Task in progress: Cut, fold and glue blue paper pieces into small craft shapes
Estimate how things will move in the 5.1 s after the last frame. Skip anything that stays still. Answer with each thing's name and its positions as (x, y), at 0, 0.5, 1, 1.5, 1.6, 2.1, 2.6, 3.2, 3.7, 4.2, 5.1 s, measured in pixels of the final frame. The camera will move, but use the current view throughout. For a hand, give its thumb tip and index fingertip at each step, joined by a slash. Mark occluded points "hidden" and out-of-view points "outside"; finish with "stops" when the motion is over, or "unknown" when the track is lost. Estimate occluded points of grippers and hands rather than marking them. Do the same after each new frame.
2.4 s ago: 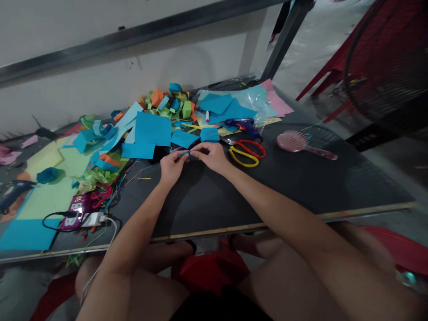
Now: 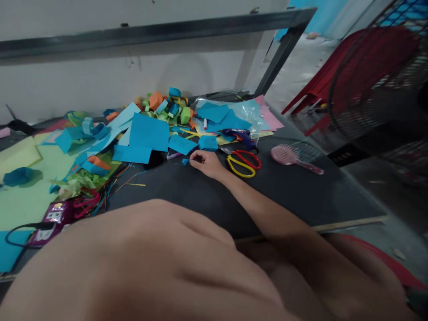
small folded blue paper piece: (185, 161) (184, 162) (186, 159) (187, 158) (189, 157) (189, 157) (185, 155) (173, 150) (170, 151) (168, 153) (172, 152)
dark blue glue gun: (241, 136) (241, 136) (241, 136) (241, 136) (241, 136) (241, 136) (241, 136) (241, 136) hidden hidden (214, 134)
right hand: (189, 162)/(189, 163) (190, 162)/(191, 163) (190, 160)/(190, 161) (191, 159)/(191, 160) (193, 158)/(193, 159) (192, 158)/(191, 158) (189, 158)/(187, 158) (227, 133)/(240, 122) unknown

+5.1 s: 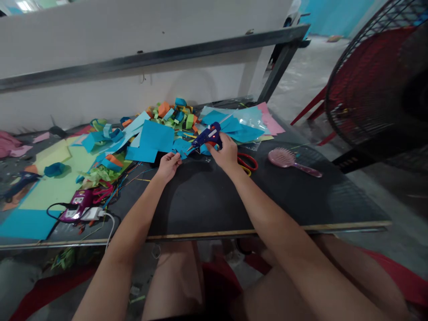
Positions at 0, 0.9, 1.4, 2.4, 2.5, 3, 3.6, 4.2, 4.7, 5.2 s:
small folded blue paper piece: (175, 152) (177, 153) (177, 153) (184, 156) (184, 156) (179, 152) (177, 152) (176, 151) (187, 154) (192, 158)
blue paper box shape: (206, 150) (206, 150) (206, 150) (206, 150) (206, 150) (206, 150) (210, 145) (200, 150) (200, 151) (195, 156)
dark blue glue gun: (208, 136) (206, 138) (207, 140) (209, 137) (229, 126) (246, 137) stops
left hand: (181, 153)/(174, 160) (182, 154)/(176, 157) (183, 153)/(176, 157) (187, 157)/(182, 162) (187, 157)/(182, 162) (181, 152)/(177, 157) (180, 152)/(176, 157) (182, 151)/(177, 154) (189, 153)/(184, 160) (192, 156)/(188, 162)
right hand: (206, 144)/(212, 135) (206, 147)/(210, 139) (207, 147)/(210, 137) (215, 142)/(218, 133) (228, 136)/(236, 126) (223, 136)/(240, 121) (206, 152)/(208, 137) (198, 144)/(195, 148) (199, 163)/(196, 138) (196, 167)/(191, 143)

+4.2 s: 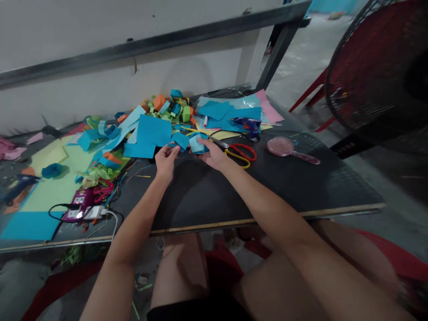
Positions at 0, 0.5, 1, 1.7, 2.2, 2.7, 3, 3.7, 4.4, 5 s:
small folded blue paper piece: (173, 145) (185, 147) (190, 151) (190, 154) hidden hidden hidden hidden hidden hidden
blue paper box shape: (198, 143) (197, 145) (192, 151) (190, 148) (187, 147) (190, 145) (189, 147) (186, 144) stops
left hand: (180, 145)/(175, 148) (186, 147)/(182, 154) (190, 149)/(186, 156) (187, 149)/(177, 145) (186, 150)/(173, 146) (187, 149)/(178, 141) (188, 151)/(180, 140) (188, 151)/(181, 143) stops
right hand: (196, 137)/(193, 141) (197, 156)/(193, 130) (194, 161)/(189, 136) (193, 150)/(189, 140) (187, 154)/(187, 146) (191, 150)/(192, 142) (191, 153)/(189, 144) (189, 150)/(190, 138) (192, 146)/(191, 140) (190, 151)/(190, 142)

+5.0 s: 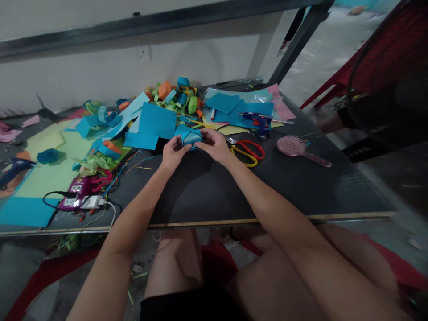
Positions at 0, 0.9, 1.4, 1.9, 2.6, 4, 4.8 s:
blue paper box shape: (191, 137) (191, 137) (190, 138) (192, 139) (192, 142) (184, 141) (186, 143)
left hand: (193, 145)/(187, 139) (190, 144)/(184, 137) (190, 143)/(185, 141) (190, 144)/(186, 142) (191, 146)/(187, 143) (190, 149)/(181, 131) (188, 151)/(185, 133)

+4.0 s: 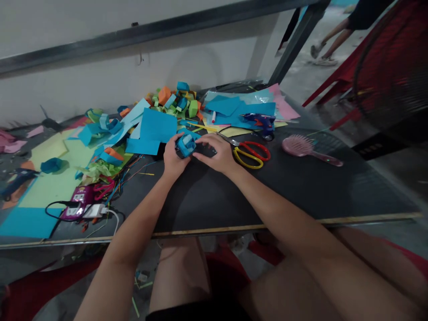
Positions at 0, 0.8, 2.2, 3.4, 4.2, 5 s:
blue paper box shape: (186, 145) (189, 146) (197, 145) (150, 130) (168, 120) (168, 120)
left hand: (192, 153)/(183, 135) (191, 155)/(187, 137) (190, 158)/(202, 150) unknown
right hand: (194, 154)/(195, 143) (198, 145)/(198, 136) (197, 158)/(192, 134) (153, 137)/(156, 120) (179, 142)/(179, 132) (141, 153)/(142, 154)

